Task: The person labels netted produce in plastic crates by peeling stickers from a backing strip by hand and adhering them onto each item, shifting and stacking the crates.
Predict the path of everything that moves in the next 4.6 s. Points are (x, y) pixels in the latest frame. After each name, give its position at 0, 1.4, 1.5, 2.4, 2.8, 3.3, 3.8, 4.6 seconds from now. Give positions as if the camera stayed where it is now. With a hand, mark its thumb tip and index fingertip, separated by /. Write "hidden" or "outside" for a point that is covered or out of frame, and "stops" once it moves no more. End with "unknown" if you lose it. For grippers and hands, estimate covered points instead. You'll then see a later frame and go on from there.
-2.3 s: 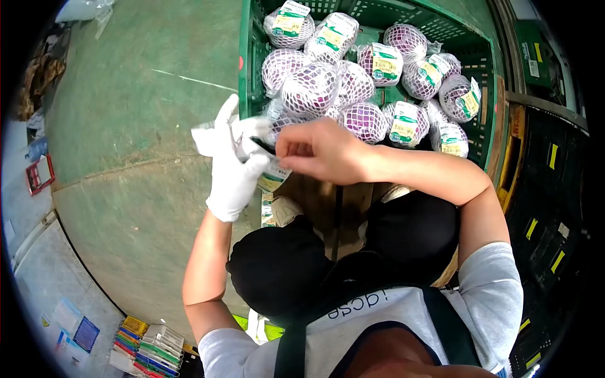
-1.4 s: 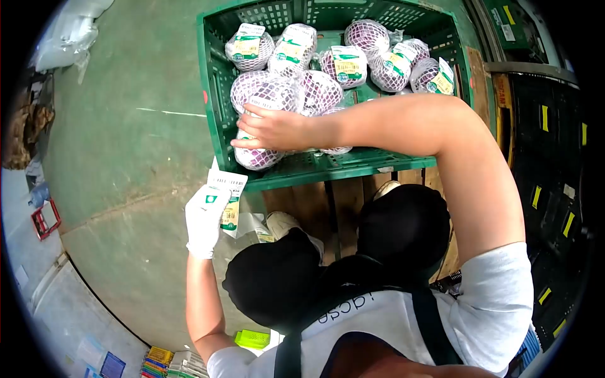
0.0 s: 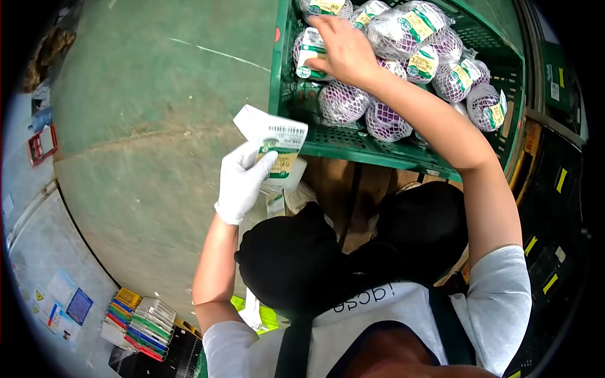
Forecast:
sticker backing strip: (276, 146) (338, 142) (337, 140) (356, 135) (337, 139) (300, 133) (316, 138) (283, 160)
netted red onion: (389, 119) (389, 119) (389, 119) (393, 126) (398, 119) (402, 116) (392, 118) (392, 118)
green and yellow sticker: (282, 148) (347, 95) (356, 95) (363, 92) stops
green and yellow sticker: hidden (339, 141) (339, 139) (390, 120) (381, 126) (382, 120) (383, 115) (383, 115)
left hand: (275, 156)/(277, 143) (344, 128)/(349, 109) (344, 122)/(350, 106) (336, 123)/(333, 114) (315, 116)/(311, 109) (257, 92)/(259, 85) (286, 113)/(285, 98) (255, 146)/(251, 136)
right hand: (311, 56)/(314, 20) (357, 106)/(357, 80) (361, 104)/(357, 90) (393, 129)/(400, 106) (379, 131)/(382, 110) (377, 130)/(377, 111) (477, 146)/(487, 129) (465, 151)/(485, 136)

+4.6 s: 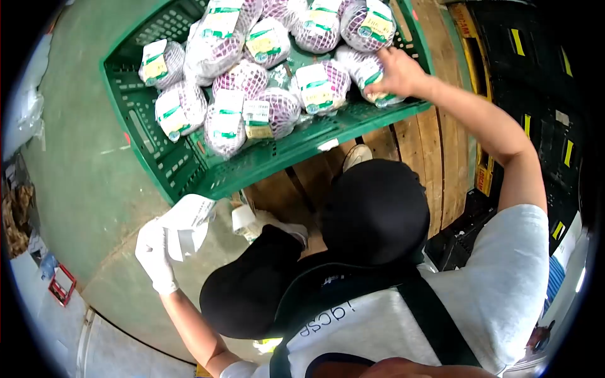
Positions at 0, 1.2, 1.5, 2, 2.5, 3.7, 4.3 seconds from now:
sticker backing strip: (189, 223) (148, 228) (156, 220) (132, 199) (113, 197) (120, 278) (110, 283)
left hand: (160, 229)/(157, 221) (119, 231)/(103, 220) (175, 240)/(165, 233) (134, 227)/(132, 205) (120, 217)/(120, 211) (110, 288)/(108, 278) (111, 298)/(109, 267)
right hand: (368, 90)/(386, 57) (166, 238)/(174, 227) (119, 210)/(125, 202) outside (212, 54)/(182, 19) (121, 245)/(116, 230) (91, 275)/(89, 265)

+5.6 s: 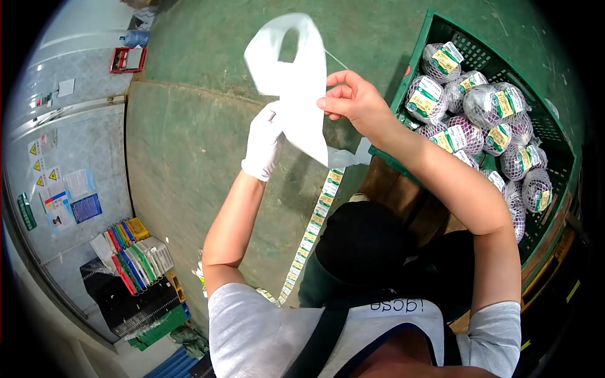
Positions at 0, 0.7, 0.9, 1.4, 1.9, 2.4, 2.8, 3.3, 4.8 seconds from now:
sticker backing strip: (298, 94) (298, 101) (304, 103) (299, 99) (252, 92) (171, 92) (272, 49) (333, 51) hidden
left hand: (286, 113)/(290, 102) (276, 127)/(277, 121) (284, 133)/(286, 122) (281, 102)/(295, 93) (236, 104)/(249, 98) (150, 97)/(150, 101) outside outside unknown
right hand: (318, 100)/(322, 87) (375, 34)/(371, 36) (370, 43)/(369, 46) (352, 68)/(350, 69) (381, 45)/(370, 44) unknown

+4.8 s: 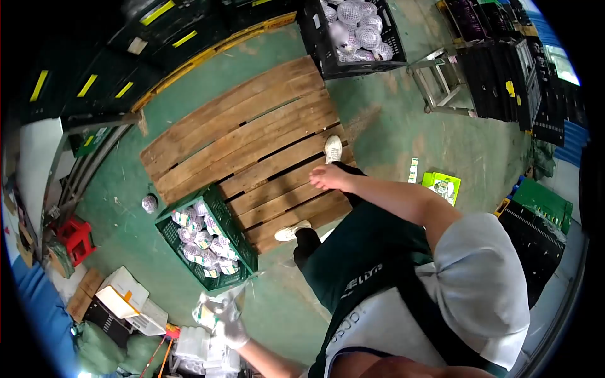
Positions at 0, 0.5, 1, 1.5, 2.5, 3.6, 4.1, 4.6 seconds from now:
sticker backing strip: (210, 314) (284, 132) (336, 49) (351, 91) (369, 74) (374, 81) (374, 79) (368, 69)
left hand: (218, 322)/(202, 296) (310, 128)/(279, 115) (391, 61)/(350, 45) (365, 87)/(360, 87) (377, 66)/(374, 67) (384, 74)/(380, 75) (378, 72)/(378, 70) (372, 63)/(371, 61)
right hand: (309, 178)/(309, 177) (392, 75)/(391, 73) (346, 63)/(338, 67) (390, 35)/(385, 34) (394, 41)/(390, 40) (399, 53)/(397, 53) (397, 48)/(395, 48) (395, 36)/(393, 36)

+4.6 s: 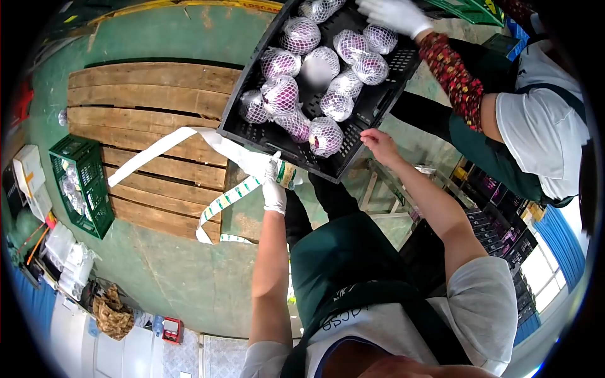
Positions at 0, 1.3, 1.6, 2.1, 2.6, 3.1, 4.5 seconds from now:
sticker backing strip: (255, 165) (252, 166) (254, 168) (249, 170) (264, 167) (266, 162) (201, 216)
black plastic crate of netted onions: (318, 87) (318, 87) (318, 87) (318, 87) (318, 87) (318, 87) (218, 182)
left hand: (269, 162)/(276, 154) (270, 162)/(273, 158) (271, 165)/(276, 161) (268, 164)/(274, 155) (280, 154)/(285, 147) (279, 153)/(286, 147) (222, 219)/(229, 217)
right hand: (362, 139)/(362, 136) (344, 153)/(343, 150) (343, 157)/(341, 153) (347, 157)/(343, 154) (356, 127)/(355, 122) (362, 107)/(363, 102) (340, 54)/(350, 57)

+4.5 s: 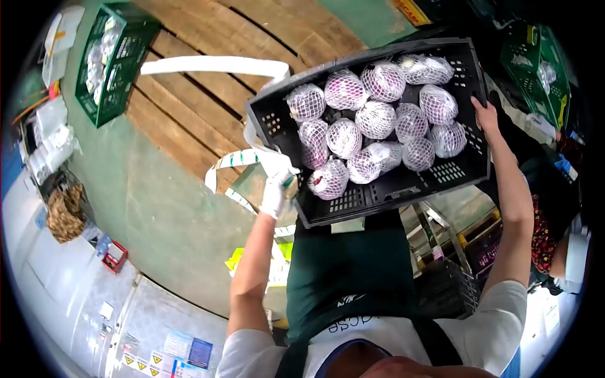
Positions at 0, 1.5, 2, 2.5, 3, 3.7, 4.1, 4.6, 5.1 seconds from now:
sticker backing strip: (260, 156) (93, 300) (59, 172) (64, 189) (74, 186) (86, 226) (36, 209) (34, 203) (29, 219)
black plastic crate of netted onions: (373, 130) (55, 216) (77, 104) (85, 99) (93, 93) (137, 84) (74, 112) stops
left hand: (286, 172)/(294, 173) (95, 302)/(97, 295) (58, 163)/(61, 160) (61, 198)/(64, 192) (72, 195)/(74, 189) (84, 241)/(89, 240) (32, 197)/(38, 187) (27, 197)/(31, 186) (18, 213)/(20, 204)

